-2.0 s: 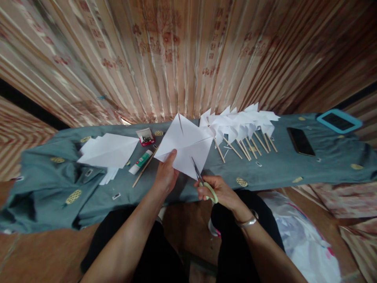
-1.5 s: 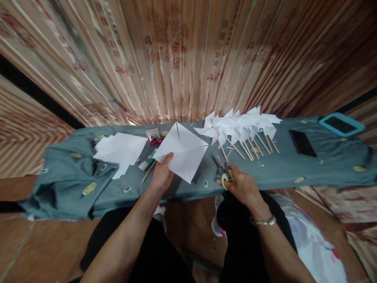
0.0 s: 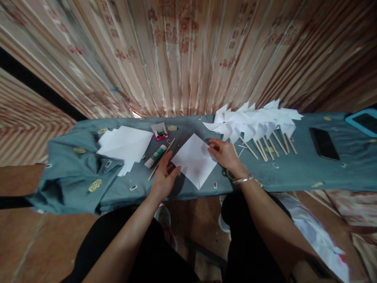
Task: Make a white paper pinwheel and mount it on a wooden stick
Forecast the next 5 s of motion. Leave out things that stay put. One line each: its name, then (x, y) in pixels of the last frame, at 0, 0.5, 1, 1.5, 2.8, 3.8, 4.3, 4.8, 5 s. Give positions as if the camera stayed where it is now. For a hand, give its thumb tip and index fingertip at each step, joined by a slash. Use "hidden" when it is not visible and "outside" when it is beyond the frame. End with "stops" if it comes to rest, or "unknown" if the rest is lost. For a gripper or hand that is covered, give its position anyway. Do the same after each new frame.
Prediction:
green and white glue stick: (157, 155) (157, 155) (157, 155) (157, 155) (181, 160) (213, 156) (215, 149) (206, 151) (205, 150)
white glue stick cap: (149, 164) (149, 164) (149, 164) (149, 164) (167, 169) (159, 156) (155, 151) stops
left hand: (179, 166)/(174, 152) (174, 170)/(180, 165) (171, 164)/(176, 163) (190, 170)/(193, 171) (176, 169)/(179, 160) (160, 154)/(162, 145) (198, 180)/(200, 169) stops
right hand: (209, 148)/(207, 141) (205, 150)/(201, 148) (195, 155)/(192, 156) (178, 147)/(177, 146) (181, 160)/(180, 157) (217, 148)/(218, 154) (209, 149)/(212, 150) (199, 153)/(203, 151) (198, 153)/(202, 152)

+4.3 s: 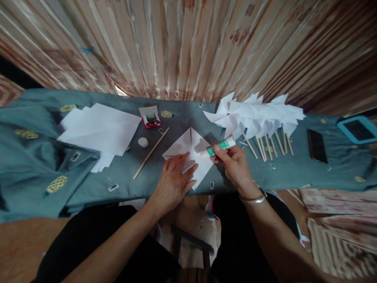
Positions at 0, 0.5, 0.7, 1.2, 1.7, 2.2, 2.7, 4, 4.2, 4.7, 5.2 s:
green and white glue stick: (219, 147) (206, 147) (205, 146) (202, 146) (199, 146) (199, 149) (200, 152) (201, 147) (201, 147) (199, 149) (200, 150)
right hand: (213, 147)/(214, 147) (199, 150)/(202, 147) (197, 150)/(201, 147) (193, 150)/(200, 149) (189, 152)/(197, 151) (189, 155)/(195, 153) (192, 158)/(195, 155) (191, 152)/(197, 149) (191, 152)/(196, 149) (189, 154)/(194, 151) (191, 156)/(195, 154)

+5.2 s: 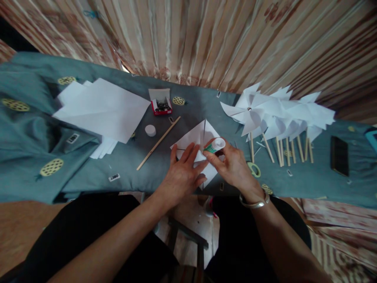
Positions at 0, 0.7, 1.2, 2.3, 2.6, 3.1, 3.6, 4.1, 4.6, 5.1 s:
green and white glue stick: (214, 146) (247, 136) (234, 142) (228, 141) (222, 141) (221, 140) (220, 139) (240, 149) (233, 150) (231, 152)
white glue stick cap: (150, 130) (150, 130) (152, 127) (219, 187) (218, 188) (218, 188) (217, 188) (209, 159) (211, 159) (212, 159)
left hand: (203, 177)/(209, 161) (196, 167)/(204, 149) (157, 133)/(159, 123) (214, 190)/(218, 183) (215, 191)/(218, 186) (216, 191)/(217, 185) (215, 192)/(216, 186) (213, 168)/(206, 153) stops
right hand: (204, 151)/(207, 149) (255, 128)/(246, 133) (240, 135)/(234, 139) (223, 141)/(224, 143) (216, 142)/(219, 146) unknown

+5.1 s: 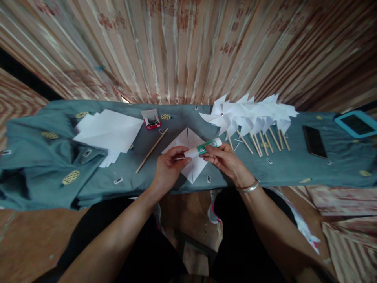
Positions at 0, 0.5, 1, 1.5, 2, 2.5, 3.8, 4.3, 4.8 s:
green and white glue stick: (205, 147) (186, 149) (150, 146) stops
white glue stick cap: (190, 153) (171, 155) (153, 155) (137, 155) stops
left hand: (192, 159)/(188, 151) (179, 156)/(177, 149) (151, 156)/(151, 143) (184, 175)/(188, 170) (185, 166)/(187, 165) (183, 165)/(187, 162) (184, 164)/(187, 162) (185, 166)/(187, 163) (183, 163)/(184, 163)
right hand: (206, 148)/(204, 148) (194, 154)/(194, 150) (206, 163)/(200, 160) (204, 173)/(194, 162) (193, 163)/(191, 164) (192, 159)/(192, 161) (198, 159)/(188, 155) (195, 159)/(186, 156) (205, 151)/(200, 140)

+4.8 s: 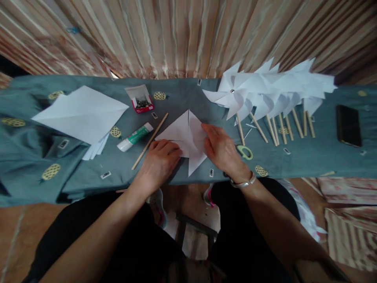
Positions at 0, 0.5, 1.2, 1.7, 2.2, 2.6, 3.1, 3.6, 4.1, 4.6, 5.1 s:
white paper square with diagonal slits: (187, 140) (188, 141) (193, 146) stops
left hand: (180, 155)/(181, 154) (194, 168)/(195, 162) (187, 172)/(187, 172) (191, 176)/(194, 171) (191, 177)/(195, 170) (191, 178)/(195, 171) (192, 178)/(195, 172) (192, 178)/(196, 173) (192, 178)/(195, 173) (192, 177)/(193, 175) (193, 174)/(192, 173)
right hand: (208, 139)/(201, 125) (216, 151)/(207, 140) (213, 169)/(206, 163) (201, 156)/(199, 158) (200, 155)/(198, 156) (200, 155)/(198, 155) (201, 156)/(197, 156) (198, 159)/(189, 154) (196, 158)/(185, 156) (197, 160)/(186, 156) (213, 145)/(203, 133)

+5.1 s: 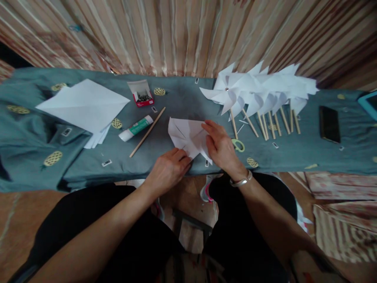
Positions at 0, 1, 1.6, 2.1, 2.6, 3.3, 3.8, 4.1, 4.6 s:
white paper square with diagonal slits: (190, 138) (189, 136) (195, 144) (194, 143) (192, 142) stops
left hand: (190, 164)/(189, 163) (193, 162)/(191, 160) (184, 165)/(183, 167) (189, 170)/(191, 167) (190, 170)/(193, 164) stops
right hand: (208, 138)/(199, 126) (213, 138)/(206, 131) (213, 161)/(207, 152) (204, 151)/(200, 152) (196, 147)/(196, 148) (196, 146)/(194, 146) (197, 147)/(190, 146) (199, 150)/(188, 147) (196, 155)/(186, 142)

